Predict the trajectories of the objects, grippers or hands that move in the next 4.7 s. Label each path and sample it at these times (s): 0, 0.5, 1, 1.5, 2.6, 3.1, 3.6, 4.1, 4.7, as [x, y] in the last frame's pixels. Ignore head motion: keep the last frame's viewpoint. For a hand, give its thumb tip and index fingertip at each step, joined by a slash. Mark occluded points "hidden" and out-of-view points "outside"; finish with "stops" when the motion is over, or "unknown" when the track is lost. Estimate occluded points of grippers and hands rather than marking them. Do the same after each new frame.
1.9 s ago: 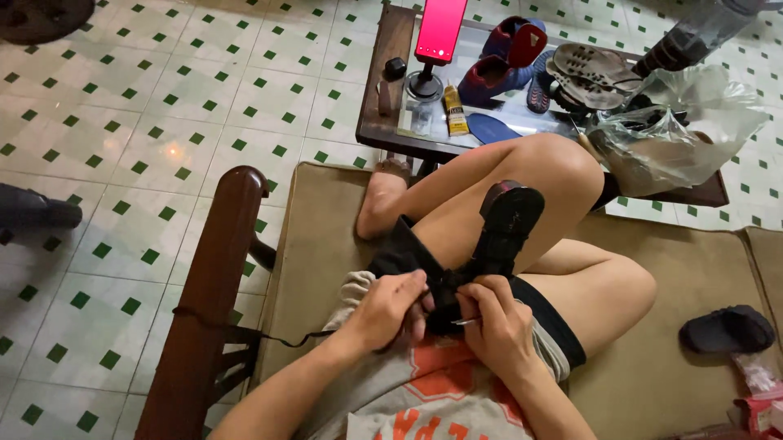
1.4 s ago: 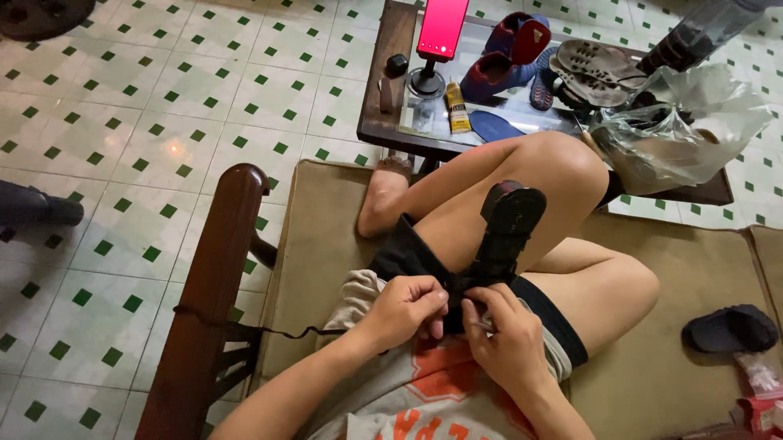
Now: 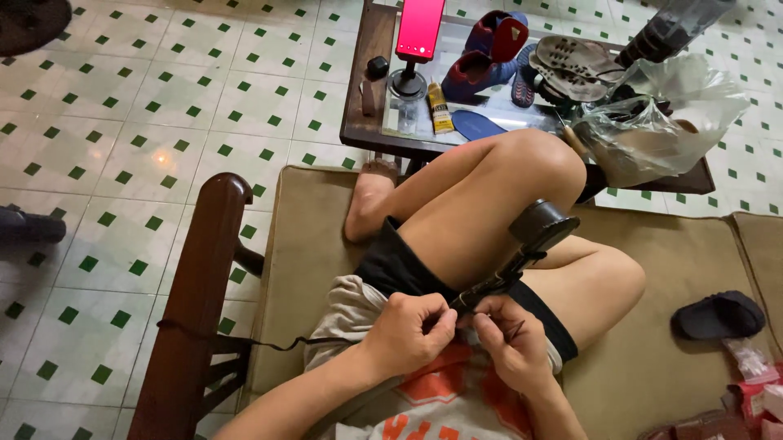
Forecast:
black heeled sandal: [504, 271] [501, 271] [502, 274] [492, 274] [495, 269] [492, 268] stops
long black cord: [272, 346] [270, 346] [270, 347] [249, 348] [272, 357] [272, 355] [242, 350] [248, 356] [264, 358]
small thin metal tool: [515, 330] [508, 322] [505, 328] [495, 332] [499, 314] [498, 322] [489, 314] [486, 316] [484, 318]
left hand: [454, 313]/[434, 332] [453, 306]/[436, 323] [453, 308]/[458, 298] [446, 311]/[437, 316] [441, 303]/[444, 301] [452, 301]/[445, 303] [437, 298]/[431, 298] [446, 296]/[442, 277] [449, 297]/[431, 295]
right hand: [479, 318]/[475, 317] [478, 323]/[474, 312] [471, 328]/[467, 324] [459, 332]/[456, 334] [454, 313]/[452, 301] [452, 319]/[444, 307] [455, 310]/[444, 312] stops

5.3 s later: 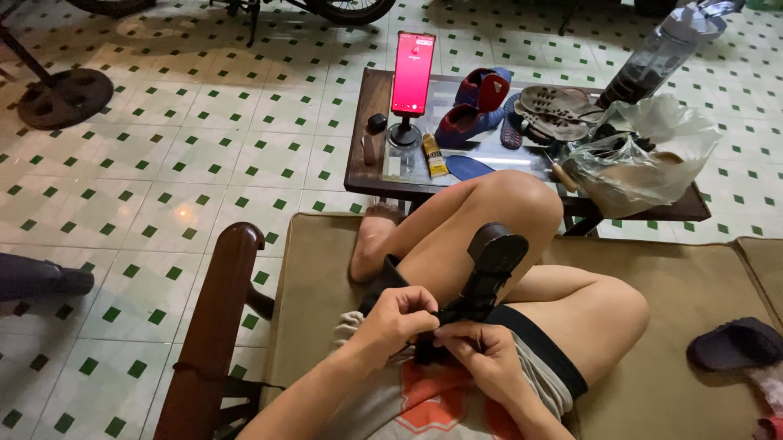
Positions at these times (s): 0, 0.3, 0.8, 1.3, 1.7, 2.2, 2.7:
long black cord: [259, 384] [244, 385] [237, 382] [242, 379] [237, 377] [344, 361] [404, 340]
left hand: [435, 321]/[430, 320] [433, 325]/[420, 326] [423, 331]/[409, 328] [416, 327]/[417, 313] [421, 328]/[408, 335] [417, 312]/[404, 324] [409, 328]/[408, 339]

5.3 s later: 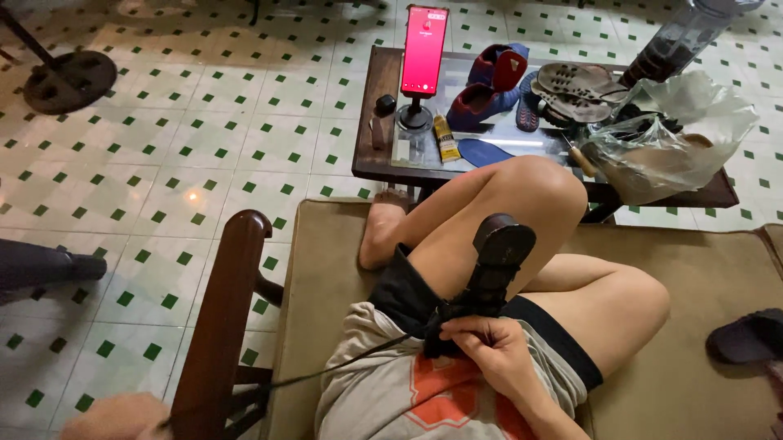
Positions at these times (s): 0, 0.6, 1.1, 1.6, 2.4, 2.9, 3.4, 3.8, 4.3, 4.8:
small thin metal tool: [485, 337] [491, 353] [484, 350] stops
right hand: [457, 333]/[443, 328] [468, 338]/[449, 334] [458, 332]/[456, 325] [453, 329]/[452, 325] [458, 331]/[457, 325] stops

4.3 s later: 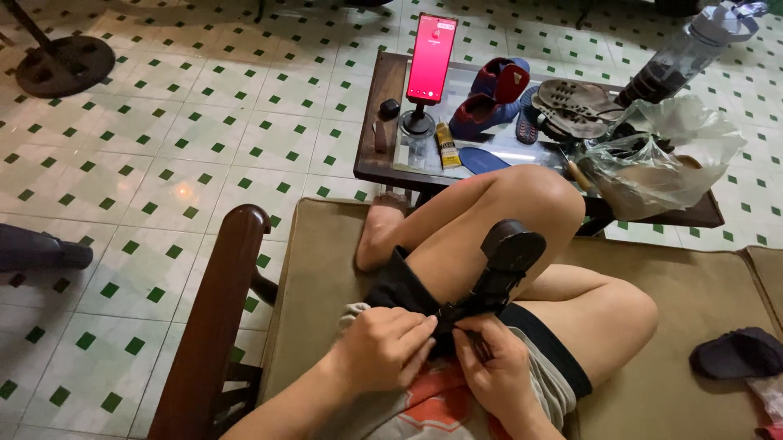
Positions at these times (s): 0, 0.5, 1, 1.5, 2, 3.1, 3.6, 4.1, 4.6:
black heeled sandal: [489, 288] [486, 288] [487, 284] [486, 284] [482, 288] [511, 309] [500, 320] [487, 290] [480, 290]
long black cord: hidden hidden [382, 361] [378, 364] hidden [286, 403] [288, 404] [292, 412] [298, 417]
small thin metal tool: [480, 347] [478, 346] [476, 341] [477, 344] [445, 364] hidden hidden hidden hidden
left hand: [432, 339]/[436, 322] [433, 301]/[413, 325] [436, 305]/[441, 337] [433, 322]/[424, 328] [430, 319]/[426, 323] [457, 342]/[450, 352] [458, 373]/[456, 376] [468, 361]/[461, 365] [461, 361]/[454, 373]
right hand: [458, 334]/[457, 330] [456, 332]/[455, 328] [454, 328]/[454, 325] [454, 331]/[456, 326] [448, 330]/[447, 315] [477, 359]/[477, 353] [474, 375]/[482, 374] [491, 359]/[492, 354] [476, 361]/[485, 354]

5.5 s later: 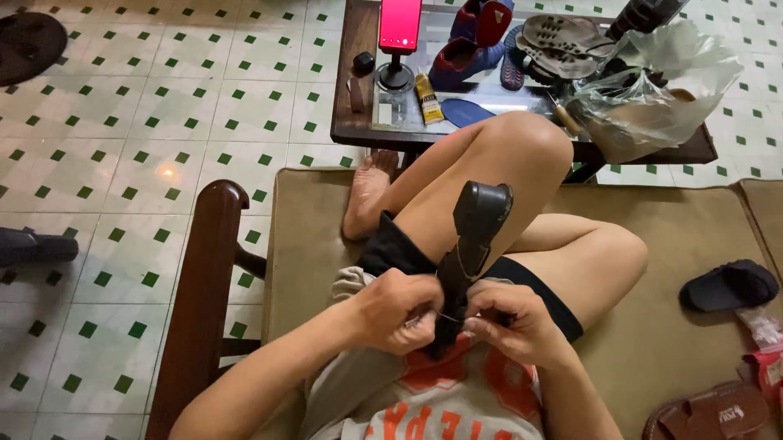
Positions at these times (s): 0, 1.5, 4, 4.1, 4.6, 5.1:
black heeled sandal: [462, 266] [446, 276] [411, 283] [412, 282] [413, 280] [413, 246]
small thin metal tool: hidden hidden hidden hidden [469, 276] [452, 378]
left hand: [425, 312]/[433, 313] [433, 296]/[414, 306] [402, 303]/[384, 280] [407, 299]/[371, 266] [408, 291]/[402, 270] [397, 250]/[401, 238]

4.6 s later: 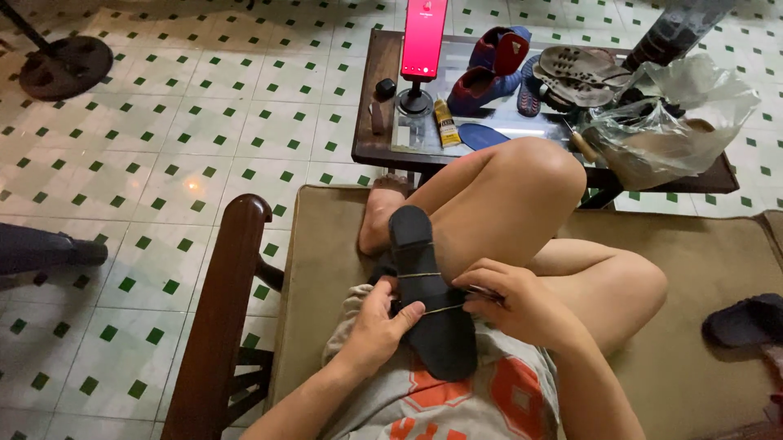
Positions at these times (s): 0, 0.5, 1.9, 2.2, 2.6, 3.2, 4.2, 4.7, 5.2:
black heeled sandal: [428, 293] [429, 261] [392, 277] [403, 278] [430, 281] [456, 292] [444, 277] [439, 279] [436, 284]
long black cord: hidden hidden [358, 360] [360, 357] [387, 370] [397, 377] hidden hidden hidden
small thin metal tool: [483, 291] [465, 389] [434, 350] [443, 373] hidden hidden [500, 307] [496, 294] [491, 291]
left hand: [423, 305]/[417, 283] [413, 263]/[417, 252] [388, 260]/[409, 285] [396, 252]/[413, 274] [412, 262]/[409, 285] [419, 313]/[415, 321] [461, 340]/[452, 333] [450, 351]/[443, 365] [448, 368]/[441, 381]
right hand: [464, 303]/[456, 287] [474, 345]/[470, 339] [403, 326]/[402, 323] [418, 338]/[414, 340] [447, 316]/[440, 294] [474, 306]/[462, 305] [471, 297]/[451, 294] [463, 296]/[454, 299] [461, 295]/[450, 297]

